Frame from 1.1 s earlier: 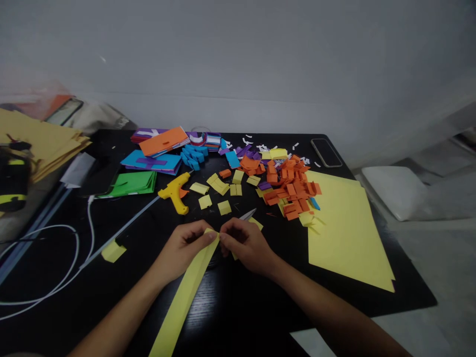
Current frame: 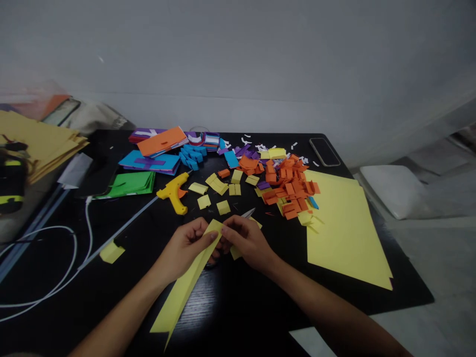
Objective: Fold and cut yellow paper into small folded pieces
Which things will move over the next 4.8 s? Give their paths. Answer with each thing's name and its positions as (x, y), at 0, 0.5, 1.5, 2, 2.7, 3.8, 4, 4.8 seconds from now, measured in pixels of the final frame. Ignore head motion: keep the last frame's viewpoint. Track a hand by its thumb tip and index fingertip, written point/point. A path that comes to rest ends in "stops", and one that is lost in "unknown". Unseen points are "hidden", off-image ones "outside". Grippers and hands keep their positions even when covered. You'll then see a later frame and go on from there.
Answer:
long folded yellow paper strip: (190, 275) (194, 266) (203, 250) (207, 245) (228, 219) (216, 282) (216, 284) (221, 283)
left hand: (222, 232)/(208, 242) (222, 232)/(212, 242) (222, 234)/(211, 245) (222, 233)/(209, 244) (219, 234)/(207, 244) (222, 235)/(218, 242) (222, 237)/(220, 244) (220, 234)/(217, 221)
right hand: (217, 229)/(221, 233) (221, 221)/(225, 229) (223, 219)/(230, 229) (222, 221)/(226, 227) (240, 202)/(243, 214) (217, 231)/(215, 227) (217, 231)/(217, 231) (219, 229)/(222, 224)

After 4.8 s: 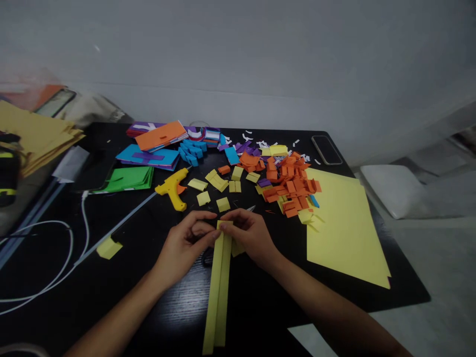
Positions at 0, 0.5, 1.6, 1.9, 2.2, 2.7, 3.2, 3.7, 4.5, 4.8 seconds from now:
long folded yellow paper strip: (219, 281) (236, 280) (242, 281) stops
left hand: (219, 231)/(216, 218) (220, 233)/(220, 228) (216, 235)/(220, 231) (216, 235)/(220, 231) (217, 234)/(220, 232) (217, 234)/(221, 231) (216, 234)/(220, 231) (217, 234)/(221, 231) (217, 233)/(222, 230) (216, 231)/(219, 227)
right hand: (218, 226)/(221, 222) (218, 229)/(221, 218) (216, 234)/(219, 222) stops

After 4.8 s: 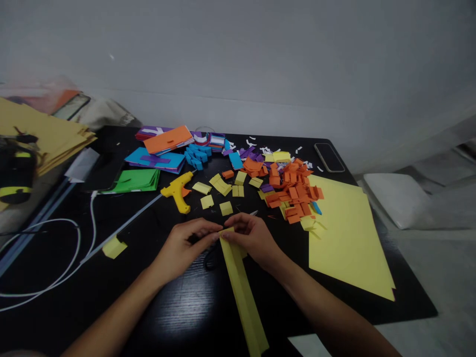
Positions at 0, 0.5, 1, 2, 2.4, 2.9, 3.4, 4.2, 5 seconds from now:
long folded yellow paper strip: (242, 287) (235, 284) (239, 270) (227, 249) (225, 245) (224, 243) (224, 241) (220, 235) (218, 233)
left hand: (219, 234)/(222, 231) (217, 229)/(215, 238) (211, 223)/(209, 232) (219, 229)/(211, 240) (217, 227)/(210, 239) (215, 226)/(208, 238) (217, 227)/(211, 239) (216, 226)/(209, 237) (220, 233)/(215, 242)
right hand: (219, 237)/(225, 227) (217, 235)/(220, 229) (216, 234)/(215, 240) (213, 240)/(212, 245) (213, 239)/(212, 252) (213, 239)/(210, 252) (213, 243)/(218, 258) (214, 242)/(210, 253) (213, 242)/(210, 254)

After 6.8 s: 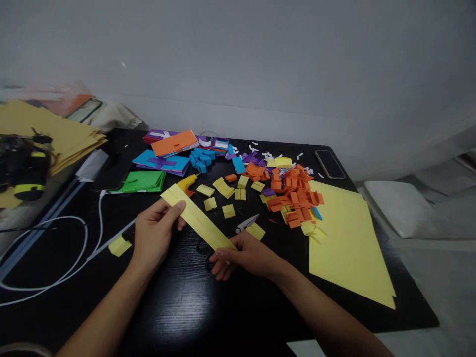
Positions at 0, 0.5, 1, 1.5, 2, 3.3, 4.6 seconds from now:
long folded yellow paper strip: (199, 220) (226, 256) (229, 264) (219, 278) (209, 266) (200, 266) (191, 276)
left hand: (185, 202)/(184, 215) (217, 227)/(210, 240) (211, 218)/(211, 228) (219, 224)/(220, 222) (222, 227)/(218, 242) (228, 233)/(224, 252) (225, 232)/(222, 241)
right hand: (214, 253)/(210, 263) (213, 248)/(206, 260) (218, 240)/(206, 249) (220, 242)/(221, 244) (218, 238)/(226, 238) (227, 229)/(229, 231) (224, 232)/(223, 239)

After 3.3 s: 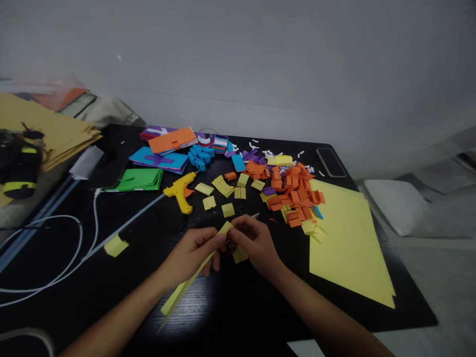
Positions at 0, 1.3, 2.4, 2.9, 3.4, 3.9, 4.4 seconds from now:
long folded yellow paper strip: (199, 267) (190, 277) (185, 281) (183, 282) (183, 282) (186, 278) (183, 282)
left hand: (228, 233)/(223, 252) (224, 232)/(221, 241) stops
right hand: (227, 229)/(229, 231) (223, 232)/(223, 238) (220, 240)/(221, 236) stops

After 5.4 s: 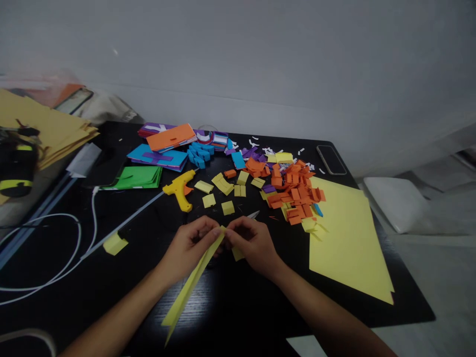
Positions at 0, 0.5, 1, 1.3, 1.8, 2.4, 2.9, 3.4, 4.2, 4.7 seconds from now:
long folded yellow paper strip: (194, 278) (200, 267) (203, 257) (208, 249) (210, 249) (206, 256) (207, 255) (208, 256) (204, 263) (204, 263)
right hand: (224, 231)/(228, 235) (231, 224)/(233, 227) (237, 217)/(239, 222) (241, 211)/(241, 217) (227, 222)/(229, 232) (224, 225)/(226, 235) (223, 226)/(224, 235) (225, 226)/(227, 232) (229, 221)/(231, 225) (222, 231)/(227, 234)

